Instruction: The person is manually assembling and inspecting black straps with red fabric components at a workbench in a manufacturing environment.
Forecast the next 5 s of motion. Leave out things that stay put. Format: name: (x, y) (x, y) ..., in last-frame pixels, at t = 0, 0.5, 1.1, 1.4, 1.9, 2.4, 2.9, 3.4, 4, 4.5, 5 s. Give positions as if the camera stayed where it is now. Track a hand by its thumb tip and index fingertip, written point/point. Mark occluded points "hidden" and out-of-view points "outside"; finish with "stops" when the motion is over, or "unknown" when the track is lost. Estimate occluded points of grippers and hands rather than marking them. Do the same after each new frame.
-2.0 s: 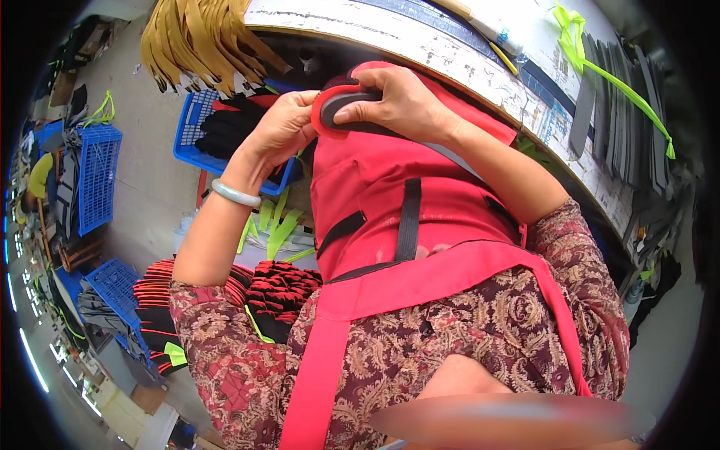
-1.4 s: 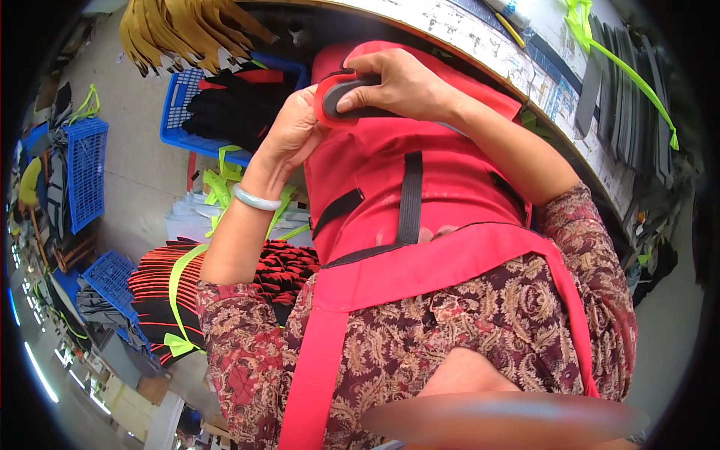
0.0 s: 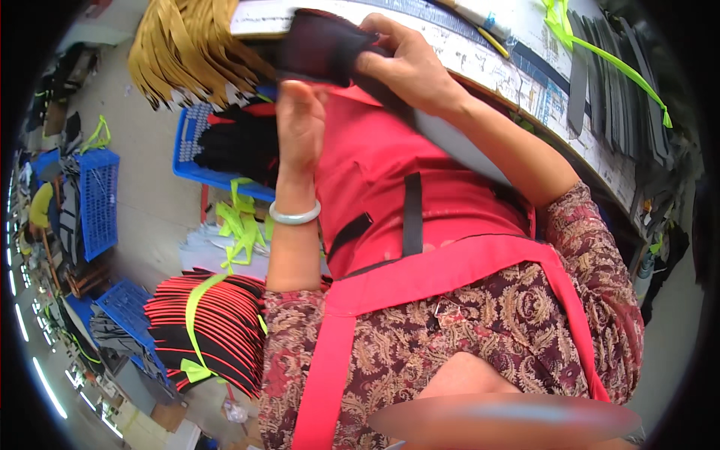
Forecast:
black and red fabric strap sleeve: (321, 47) (273, 80) (304, 90) (296, 88) (294, 92) (292, 93) (297, 87) (301, 89) (300, 90) (303, 88) (319, 86)
gray foam padding strip: (444, 135) (454, 176) (454, 155) (443, 153) (445, 168) (437, 144) (440, 157) (427, 150) (387, 135) (419, 137) (442, 149)
left hand: (283, 85)/(309, 56) (316, 60)/(335, 50) (341, 61)/(352, 64) (337, 70)/(352, 69) (339, 84)/(342, 80) (339, 75)/(343, 80) (333, 75)/(352, 75) (343, 81)/(351, 73) (342, 83)/(344, 78) (343, 78)/(345, 79) (341, 79)/(363, 76)
right hand: (355, 63)/(353, 44) (376, 136)/(346, 98) (371, 113)/(357, 99) (366, 113)/(345, 98) (376, 132)/(363, 117) (364, 116)/(361, 112) (383, 130)/(356, 109) (374, 123)/(350, 104) (386, 139)/(358, 109) (364, 117)/(355, 110) (388, 128)/(363, 108)

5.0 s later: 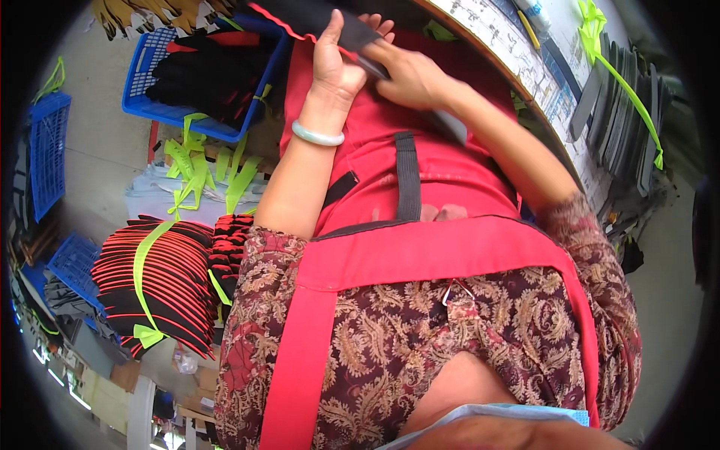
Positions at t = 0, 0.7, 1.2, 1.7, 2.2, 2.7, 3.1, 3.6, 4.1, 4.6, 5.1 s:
black and red fabric strap sleeve: (309, 18) (308, 19) (307, 22) (297, 6) (276, 3) (289, 1) (296, 8) (273, 7) (341, 34) (439, 13) (374, 1)
gray foam padding strip: (441, 117) (421, 100) (373, 72) (417, 81) (384, 72) (371, 67) (369, 72) hidden hidden hidden hidden
left hand: (339, 15)/(367, 17) (334, 9)/(358, 14) (351, 18)/(357, 16) (351, 8)/(364, 16) (342, 10)/(348, 11) (332, 6)/(349, 10) (338, 23)/(351, 13) (331, 15)/(341, 17) (391, 105)/(397, 87) (421, 103)/(433, 131) (413, 69)/(412, 55)
right hand: (384, 80)/(358, 52) (375, 71)/(353, 50) (384, 78)/(355, 44) (377, 56)/(369, 44) (390, 82)/(367, 54) (378, 73)/(364, 57) (387, 75)/(352, 51) (359, 60)/(357, 57) (424, 51)/(410, 4) outside outside

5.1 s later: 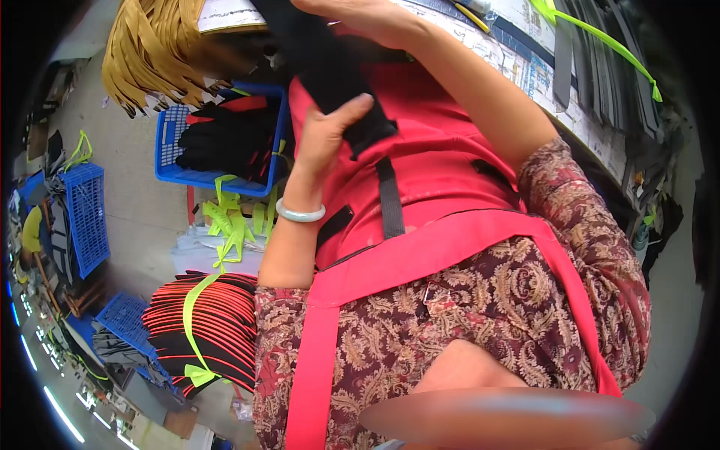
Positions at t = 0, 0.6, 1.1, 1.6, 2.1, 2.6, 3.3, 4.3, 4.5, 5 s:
black and red fabric strap sleeve: (315, 56) (232, 109) (217, 125) (321, 89) (233, 31) (337, 92) (339, 80) (309, 109) (309, 110) (320, 107)
left hand: (367, 98)/(366, 86) (287, 86)/(306, 77) (276, 101)/(280, 90) (307, 118)/(282, 71) (201, 2)/outside (264, 66)/(264, 57) (212, 100)/(218, 89) (299, 91)/(294, 88) (296, 91)/(293, 88) (200, 125)/(144, 139)
right hand: (293, 2)/(292, 12) (333, 82)/(333, 71) (341, 57)/(350, 81) (341, 61)/(338, 53) (225, 9)/outside (310, 65)/(314, 63) (304, 76)/(314, 63) (306, 93)/(311, 93) (314, 97)/(322, 94) (367, 95)/(364, 81)

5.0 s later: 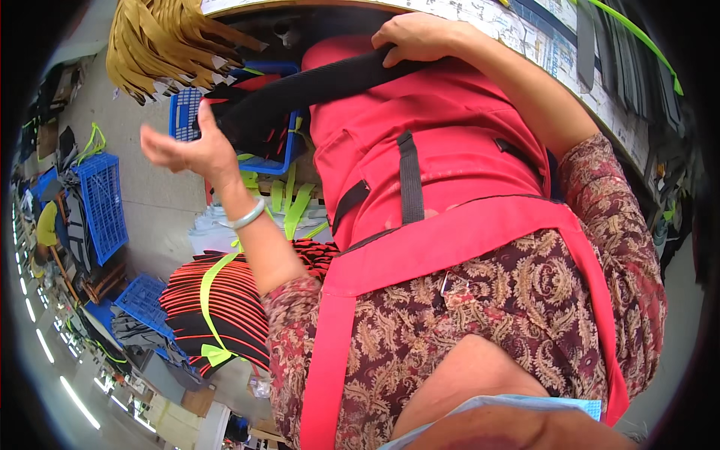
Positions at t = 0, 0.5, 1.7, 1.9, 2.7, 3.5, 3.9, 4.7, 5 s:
black and red fabric strap sleeve: (338, 79) (329, 149) (342, 177) (329, 175) (340, 153) (338, 167) (336, 167) (336, 171) (330, 176)
left hand: (210, 102)/(150, 121) (348, 136)/(346, 130) (360, 81)/(370, 87) (343, 80)/(349, 83) (367, 92)/(374, 86) (367, 101)/(372, 94) (354, 93)/(364, 88) (376, 111)/(379, 103) (368, 109)/(372, 102)
right hand: (388, 66)/(385, 52) (335, 27)/(336, 16) (337, 55)/(345, 67) outside (456, 13)/(452, 9) (386, 92)/(379, 101) (393, 89)/(391, 95) (393, 102)/(395, 118) (400, 90)/(398, 98)

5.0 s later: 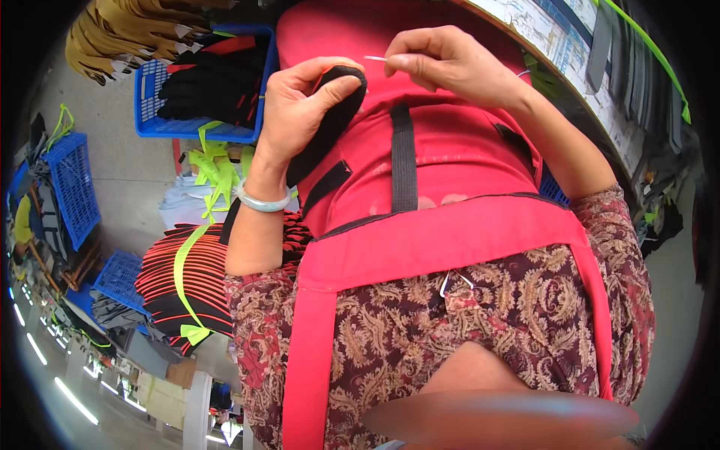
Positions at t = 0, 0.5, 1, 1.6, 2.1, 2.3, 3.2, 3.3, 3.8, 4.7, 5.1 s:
black and red fabric strap sleeve: (306, 157) (305, 163) (301, 162) (269, 169) (299, 169) (302, 158) (198, 57) (198, 55) (234, 39) (270, 46) (300, 53)
thin metal needle tool: (441, 67) (438, 78) (442, 70) (451, 79) hidden hidden (535, 26) stops
left hand: (354, 82)/(360, 74) (365, 90)/(368, 79) (378, 98)/(382, 89) (392, 114)/(394, 105) (377, 106)/(383, 90) (387, 99)/(389, 54) (317, 35)/(300, 26) (322, 36)/(306, 28) (316, 37)/(307, 30) (293, 31)/(302, 25) (259, 23)/(257, 19)
right hand: (395, 63)/(391, 72) (385, 84)/(387, 77) (403, 76)/(405, 73) (405, 91)/(413, 84) (433, 2)/(429, 1) outside (337, 26)/(347, 32) (339, 31)/(346, 38) (342, 33)/(352, 34) (340, 44)/(358, 47) (325, 42)/(339, 42)

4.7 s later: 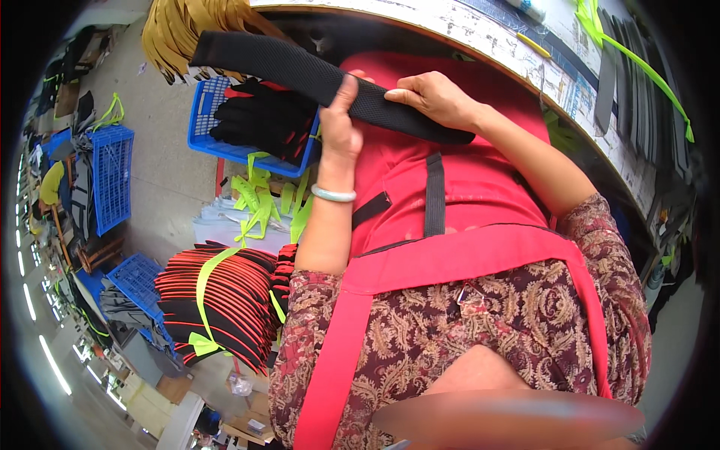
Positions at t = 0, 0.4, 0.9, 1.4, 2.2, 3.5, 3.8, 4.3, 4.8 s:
black and red fabric strap sleeve: (332, 88) (355, 98) (376, 98) (379, 83) (271, 79) (275, 102) (279, 98) (290, 97) (298, 98)
left hand: (351, 78)/(358, 75) (324, 67)/(322, 63) (327, 69)/(331, 59) (229, 112)/(263, 76) (320, 83)/(316, 81) (314, 87)/(319, 83) (307, 83)/(315, 77) (326, 81)/(336, 73) (248, 97)/(267, 87)
right hand: (388, 94)/(401, 99) (376, 91)/(386, 93) (357, 73)/(367, 75) (412, 80)/(406, 66) (349, 111)/(357, 110) (377, 69)/(376, 69) (370, 93)/(366, 85) (381, 93)/(369, 94) (398, 88)/(392, 86)

